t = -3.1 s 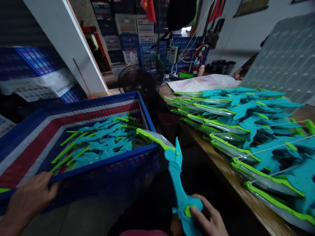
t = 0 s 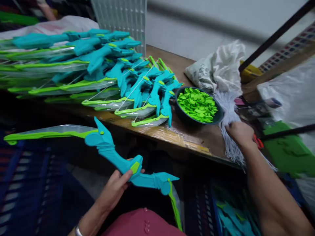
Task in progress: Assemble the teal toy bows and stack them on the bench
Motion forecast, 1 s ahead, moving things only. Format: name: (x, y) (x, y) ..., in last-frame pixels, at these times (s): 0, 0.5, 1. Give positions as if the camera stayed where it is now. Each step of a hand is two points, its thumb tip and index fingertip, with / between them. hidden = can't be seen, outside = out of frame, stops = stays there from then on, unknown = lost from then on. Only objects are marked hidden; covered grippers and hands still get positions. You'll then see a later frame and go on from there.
teal and green toy bow: (132, 168) (117, 196) (126, 211)
white bowstring: hidden (230, 138) (220, 150)
left hand: (132, 167)/(134, 157) (110, 181)/(120, 184) (122, 199)/(128, 190)
right hand: (225, 121)/(225, 126) (229, 139)/(233, 143) (213, 159)/(212, 165)

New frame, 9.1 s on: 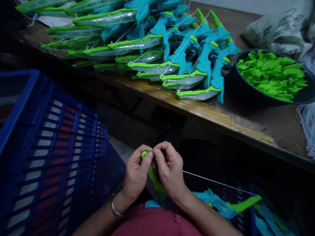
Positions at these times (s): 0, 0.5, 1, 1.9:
left hand: (151, 153)/(153, 154) (151, 151)/(152, 156) (154, 155)/(155, 159) (152, 156)/(154, 162)
right hand: (154, 149)/(153, 154) (157, 156)/(152, 159) (158, 153)/(157, 156) (162, 160)/(159, 159)

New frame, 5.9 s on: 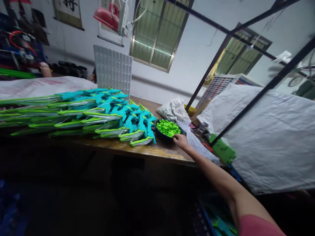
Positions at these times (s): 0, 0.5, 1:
right hand: (169, 138)/(171, 138) (160, 122)/(160, 122) unknown

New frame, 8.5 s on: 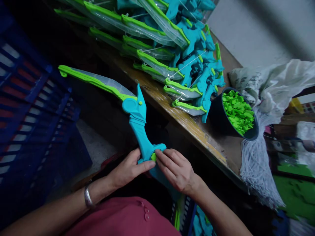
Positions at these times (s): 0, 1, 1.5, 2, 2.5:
teal and green toy bow: (155, 157) (157, 168) (161, 164) hidden hidden
small green plastic cap: (154, 157) (157, 169) (161, 166) hidden hidden
white bowstring: hidden hidden hidden (261, 154) (280, 163)
left hand: (156, 161)/(158, 151) (157, 172)/(153, 176) (154, 168)/(157, 160) unknown
right hand: (162, 169)/(153, 163) (158, 172)/(159, 156) (161, 172)/(165, 157) (240, 151)/(242, 151) (268, 154)/(264, 157)

